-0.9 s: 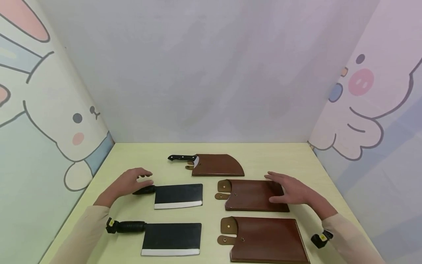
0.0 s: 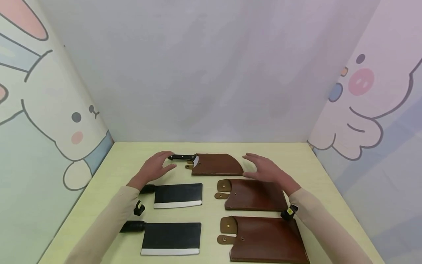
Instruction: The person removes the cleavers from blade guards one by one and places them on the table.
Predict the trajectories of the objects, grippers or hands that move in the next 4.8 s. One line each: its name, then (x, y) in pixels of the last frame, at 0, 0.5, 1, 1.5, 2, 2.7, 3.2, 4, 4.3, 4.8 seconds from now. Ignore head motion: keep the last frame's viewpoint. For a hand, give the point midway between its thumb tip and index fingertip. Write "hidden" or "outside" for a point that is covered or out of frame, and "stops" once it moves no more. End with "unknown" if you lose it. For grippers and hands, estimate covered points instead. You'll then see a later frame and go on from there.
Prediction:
left hand: (172, 161) (180, 158) stops
right hand: (244, 167) (231, 161) (223, 163) (222, 166) (223, 167) (224, 165) (227, 162) (228, 164) (229, 165) (231, 164)

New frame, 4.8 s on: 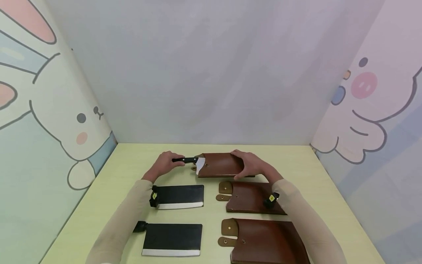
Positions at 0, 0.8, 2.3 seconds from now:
silver cleaver with black riveted handle: (200, 162) (198, 162) (192, 160)
brown leather blade guard with curved end: (223, 165) (227, 165) (234, 163)
left hand: (183, 162) (179, 161) (173, 158)
right hand: (233, 166) (236, 166) (243, 164)

